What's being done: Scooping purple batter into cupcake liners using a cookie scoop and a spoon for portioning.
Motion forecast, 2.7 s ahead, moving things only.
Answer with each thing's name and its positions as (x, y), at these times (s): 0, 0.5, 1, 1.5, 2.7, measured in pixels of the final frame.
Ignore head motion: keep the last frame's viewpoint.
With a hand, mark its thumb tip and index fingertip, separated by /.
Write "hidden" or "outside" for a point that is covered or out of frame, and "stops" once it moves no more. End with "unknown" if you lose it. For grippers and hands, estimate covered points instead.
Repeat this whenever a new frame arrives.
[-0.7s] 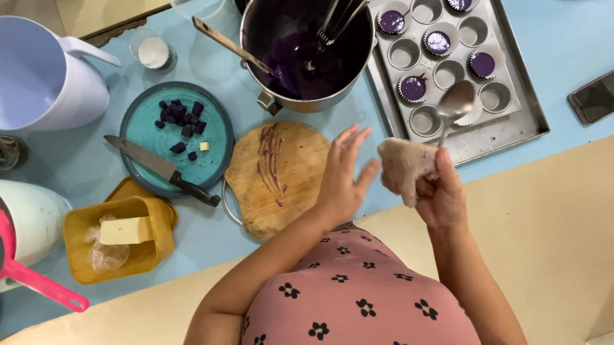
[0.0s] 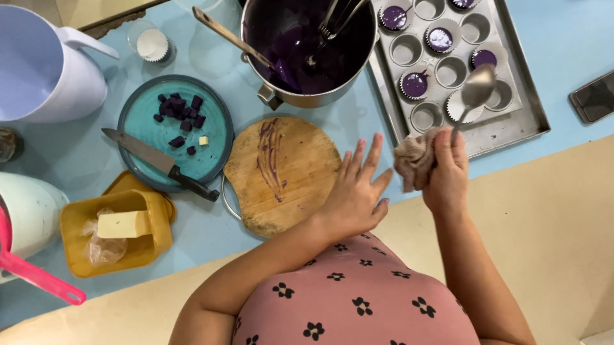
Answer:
metal spoon: (470, 103) (407, 106) (422, 102) (444, 96) (435, 144)
beige cloth rag: (413, 161) (400, 154) (401, 159) (400, 154) (389, 170)
left hand: (386, 197)/(391, 171) (384, 206)/(387, 194) (378, 200)/(382, 194) (388, 188)/(379, 144) (390, 148)/(388, 145)
right hand: (444, 132)/(437, 135) (401, 139)/(407, 134) (410, 138)/(412, 131) (421, 134)/(414, 131) (441, 169)/(429, 164)

